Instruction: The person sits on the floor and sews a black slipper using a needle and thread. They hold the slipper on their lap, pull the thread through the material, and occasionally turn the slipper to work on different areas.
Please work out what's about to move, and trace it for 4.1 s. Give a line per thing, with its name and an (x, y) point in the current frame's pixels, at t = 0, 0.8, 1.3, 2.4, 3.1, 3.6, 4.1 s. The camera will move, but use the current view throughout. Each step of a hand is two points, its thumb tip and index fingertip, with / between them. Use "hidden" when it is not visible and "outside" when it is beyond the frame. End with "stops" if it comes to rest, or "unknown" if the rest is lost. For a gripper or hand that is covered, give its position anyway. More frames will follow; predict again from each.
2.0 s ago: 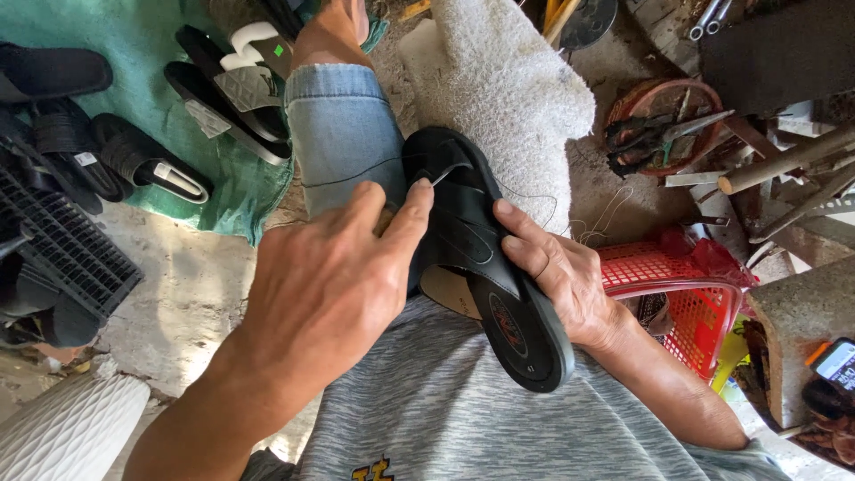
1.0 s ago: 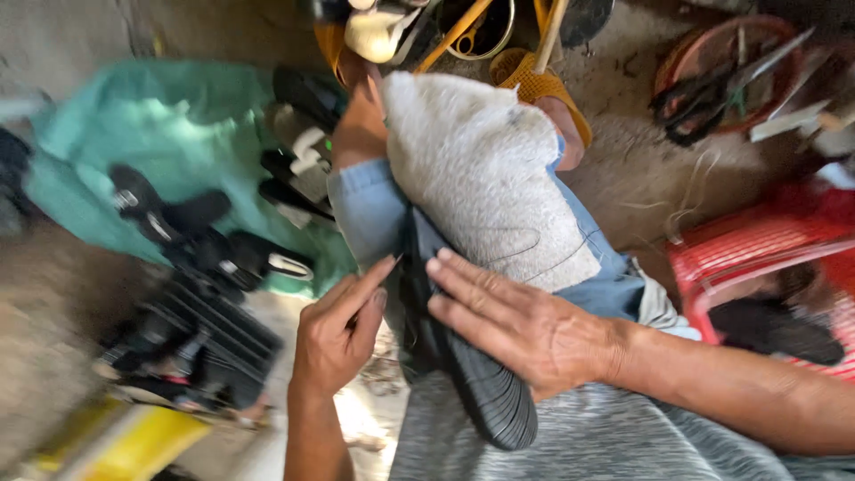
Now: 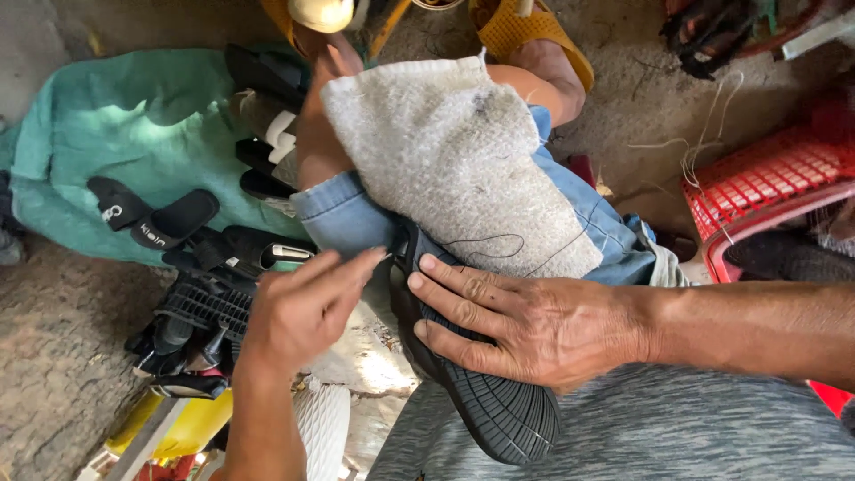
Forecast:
black slipper: (465, 350) (466, 365) (479, 341) (474, 339) (473, 333) stops
sewing awl needle: (387, 255) (385, 273) (401, 250) (400, 250) (405, 249) stops
left hand: (361, 277)/(376, 257) (356, 288)/(377, 272) (362, 267)/(393, 248) (362, 265)/(394, 247) (370, 264)/(395, 243) (361, 260)/(395, 242) (374, 262)/(397, 242)
right hand: (489, 351)/(425, 327) (494, 361)/(431, 343) (494, 345)/(436, 327) (482, 338)/(431, 326) (479, 333)/(432, 322) stops

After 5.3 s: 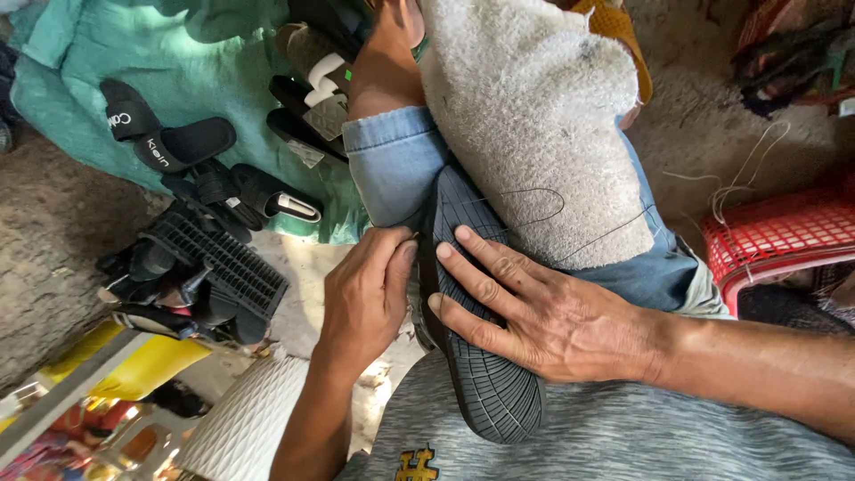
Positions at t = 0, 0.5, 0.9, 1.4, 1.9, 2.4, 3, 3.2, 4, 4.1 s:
black slipper: (470, 307) (471, 302) (483, 298) (511, 292) (517, 286) (471, 291) (476, 301) (473, 305) (480, 292) (481, 292)
sewing awl needle: hidden hidden (422, 229) (441, 209) (452, 202) hidden hidden hidden (442, 232) (444, 234)
black thread: (541, 196) (541, 196) (541, 196) (541, 196) (541, 196) (541, 196) (541, 196) (541, 196) (480, 193) (481, 193)
left hand: (404, 247)/(409, 241) (426, 234)/(400, 259) (405, 268)/(416, 223) (408, 221)/(431, 199) (427, 214)/(444, 188) (412, 235)/(413, 227) (422, 244)/(422, 236) (417, 252)/(417, 244) (430, 236)/(428, 243) (436, 240)/(429, 240)
right hand: (490, 324)/(438, 299) (489, 319)/(440, 297) (510, 312)/(456, 284) (521, 301)/(468, 281) (530, 294)/(478, 272) (535, 306)/(475, 290) (485, 223)/(484, 212) (461, 192)/(471, 183) (497, 221)/(481, 203) (493, 215)/(476, 197)

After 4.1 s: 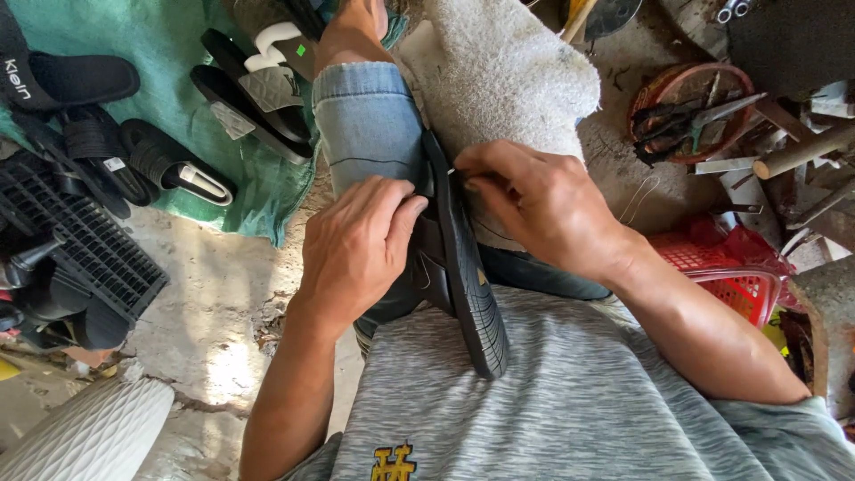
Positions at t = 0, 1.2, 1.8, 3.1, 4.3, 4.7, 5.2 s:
black slipper: (457, 257) (472, 228) (461, 245) (471, 238) (484, 236) (473, 237) (463, 235)
sewing awl needle: (427, 194) (390, 228) (348, 278) hidden (444, 203) (398, 244) (420, 261)
black thread: (454, 171) (387, 171) (380, 240) (520, 215) (473, 195) (430, 206) (411, 214)
left hand: (420, 198)/(409, 199) (399, 233)/(369, 261) (339, 282)/(342, 309) (391, 230)/(401, 231) (470, 197)/(471, 178) (429, 237)/(425, 250) (424, 265)/(413, 290)
right hand: (478, 181)/(465, 160) (469, 170)/(451, 106) (507, 226)/(482, 203) (468, 304)/(487, 197) (489, 201)/(483, 192) (451, 288)/(480, 175) (444, 292)/(468, 182)

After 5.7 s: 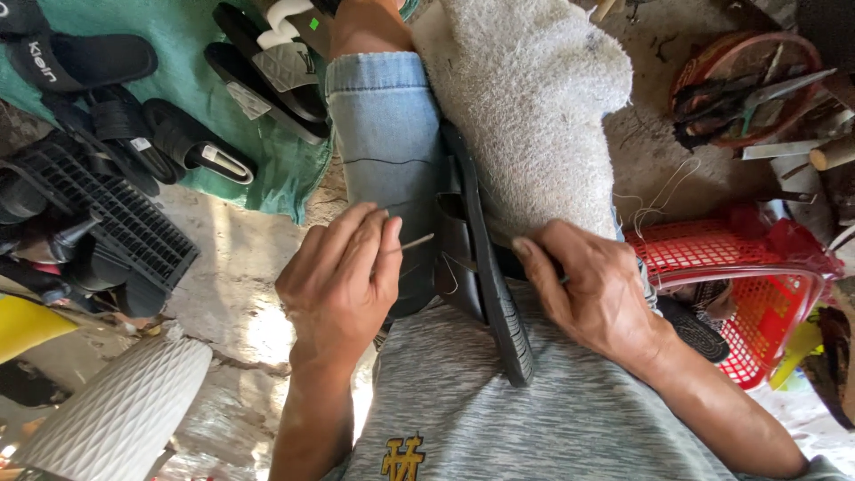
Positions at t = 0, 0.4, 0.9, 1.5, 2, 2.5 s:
black slipper: (478, 254) (478, 254) (489, 256) (505, 255) (515, 253) (506, 255)
sewing awl needle: (407, 244) (403, 230) (434, 248) (473, 271) (463, 230) (455, 193)
black thread: (394, 162) (412, 162) (552, 190) (549, 194) (546, 196) (462, 173)
left hand: (398, 219)/(386, 216) (398, 208)/(387, 180) (428, 207)/(434, 206) (504, 274)/(515, 254) (474, 244)/(483, 207) (439, 182)/(461, 167)
right hand: (521, 250)/(537, 259) (611, 239)/(593, 239) (497, 332)/(522, 223) (538, 277)/(510, 232) (593, 193)/(579, 190) (525, 251)/(522, 199)

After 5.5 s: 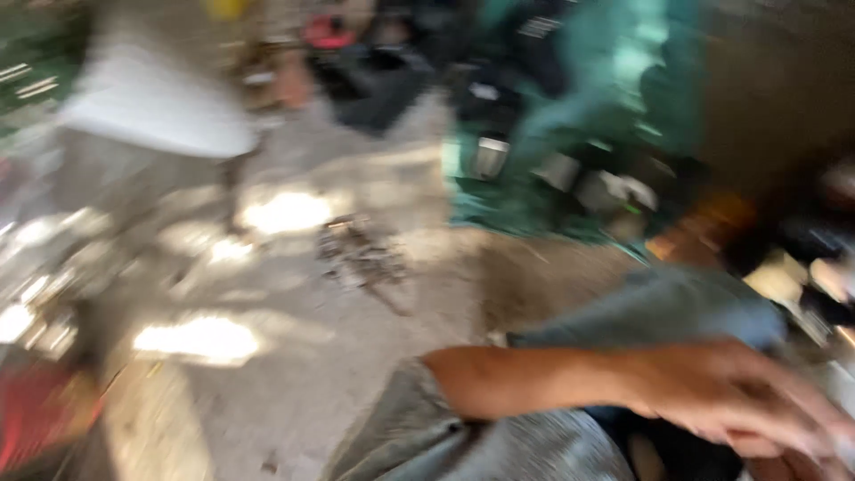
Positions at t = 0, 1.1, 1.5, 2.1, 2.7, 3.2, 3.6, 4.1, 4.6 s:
black slipper: hidden (668, 429) (654, 420) (654, 420) (654, 420) (654, 420) (659, 428) (688, 475) (684, 467)
sewing awl needle: hidden hidden (662, 377) (664, 398) (674, 405) (666, 383) (696, 423) (772, 412) (774, 463)
black thread: hidden (776, 466) (768, 456) (756, 442) (668, 347) (702, 380) (677, 342) stops
left hand: (809, 440)/(846, 442) (614, 292)/(619, 306) (657, 371)/(702, 349) (672, 380)/(695, 380) (700, 390)/(715, 398) (688, 378)/(704, 382) (724, 424)/(743, 431) (724, 410)/(758, 401) (728, 445)/(769, 458)
right hand: (769, 449)/(762, 440) outside/(751, 464) (720, 439)/(735, 407) outside (735, 431)/(733, 422) (748, 476)/(772, 454) (684, 474)/(720, 434) outside/(738, 477) outside/(733, 475)

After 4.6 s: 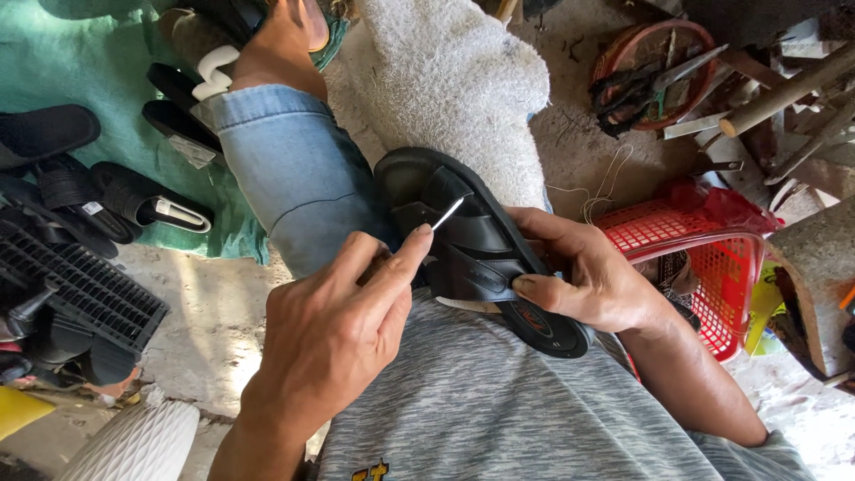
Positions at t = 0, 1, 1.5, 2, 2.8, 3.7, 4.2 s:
black slipper: (476, 249) (415, 246) (400, 224) (382, 231) (403, 227) (399, 215) (405, 209)
sewing awl needle: (444, 216) (385, 213) (392, 204) (345, 258) (396, 221) (409, 207) (410, 208)
left hand: (401, 272)/(428, 230) (336, 246)/(374, 213) (350, 244)/(385, 203) (320, 289)/(336, 258) (345, 247)/(391, 221) (364, 240)/(402, 204) (359, 235)/(407, 202)
right hand: (514, 282)/(478, 227) (406, 268)/(420, 213) (410, 258)/(424, 200) (409, 286)/(381, 240) (409, 251)/(445, 234) (411, 242)/(440, 234) (413, 240)/(442, 233)

